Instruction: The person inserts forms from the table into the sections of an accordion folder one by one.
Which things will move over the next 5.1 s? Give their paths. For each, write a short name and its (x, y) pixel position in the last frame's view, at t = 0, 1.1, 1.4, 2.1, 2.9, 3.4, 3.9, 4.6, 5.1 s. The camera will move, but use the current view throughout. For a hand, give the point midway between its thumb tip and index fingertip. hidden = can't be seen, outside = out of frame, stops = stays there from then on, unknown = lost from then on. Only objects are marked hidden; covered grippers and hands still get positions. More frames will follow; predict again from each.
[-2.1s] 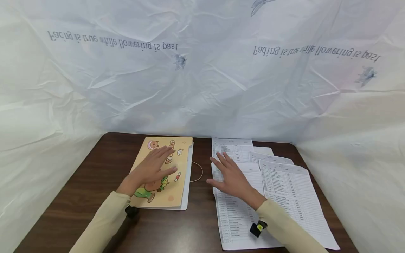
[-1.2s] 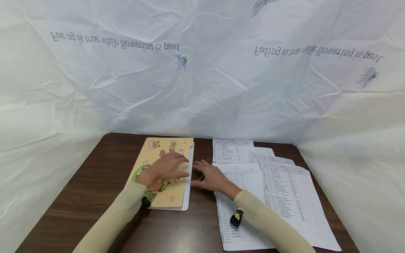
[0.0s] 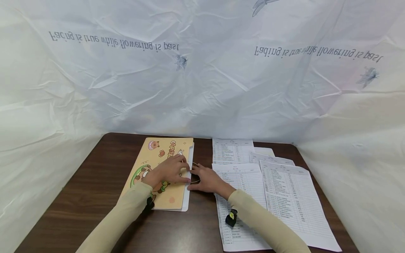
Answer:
left hand: (190, 177) (185, 164) (183, 161) (176, 158) (163, 153) (157, 150) (153, 149) stops

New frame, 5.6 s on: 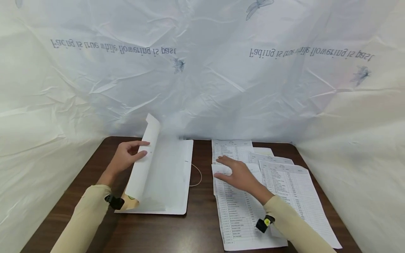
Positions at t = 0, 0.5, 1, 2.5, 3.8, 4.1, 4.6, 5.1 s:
printed paper form: (294, 202) (294, 202) (294, 202) (294, 202) (296, 194) (297, 184) (287, 172) (272, 160)
right hand: (217, 169) (249, 168) (285, 174) (320, 200) (329, 193) (330, 185) (320, 173) (304, 161)

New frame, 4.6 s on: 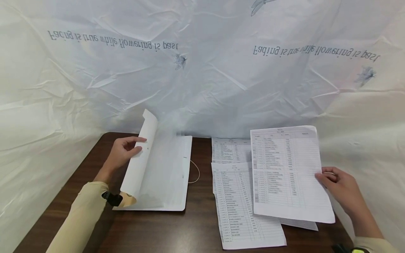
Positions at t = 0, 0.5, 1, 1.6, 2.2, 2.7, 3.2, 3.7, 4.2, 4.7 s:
printed paper form: (289, 172) (273, 160) (255, 151) (224, 142) (199, 141) (187, 141) (180, 143) (174, 144) (171, 146) (166, 150)
right hand: (321, 174) (305, 162) (287, 150) (255, 140) (229, 137) (216, 134) (205, 130) (195, 130) (191, 130) (184, 133)

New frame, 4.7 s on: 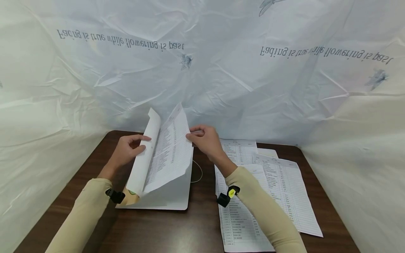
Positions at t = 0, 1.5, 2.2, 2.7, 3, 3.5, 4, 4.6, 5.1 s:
printed paper form: (170, 150) (163, 152) (164, 150) (160, 152) (158, 154) (156, 155) (155, 155) stops
right hand: (188, 134) (176, 138) (181, 138) (174, 141) (171, 142) (164, 144) (164, 144) (163, 144) (157, 148)

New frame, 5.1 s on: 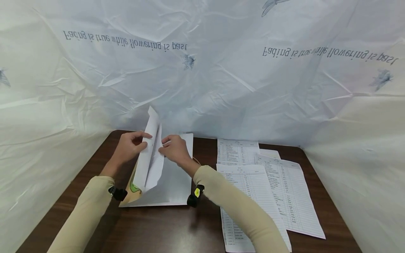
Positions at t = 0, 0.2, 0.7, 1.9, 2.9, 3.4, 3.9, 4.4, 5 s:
right hand: (160, 147) (159, 148) (162, 147) (218, 150) (266, 174) (274, 186) (273, 191) stops

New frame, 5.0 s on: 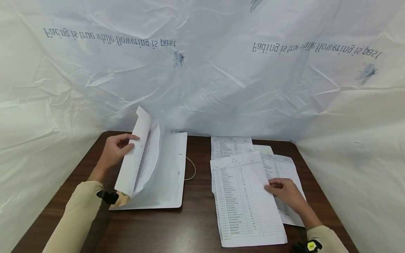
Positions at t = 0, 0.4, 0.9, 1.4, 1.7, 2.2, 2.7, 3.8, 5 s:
printed paper form: (244, 197) (246, 192) (244, 187) (242, 176) (238, 170) (229, 161) (218, 154) (197, 149) (183, 150)
right hand: (268, 188) (269, 184) (269, 181) (270, 170) (267, 163) (259, 155) (247, 146) (225, 133) (207, 132)

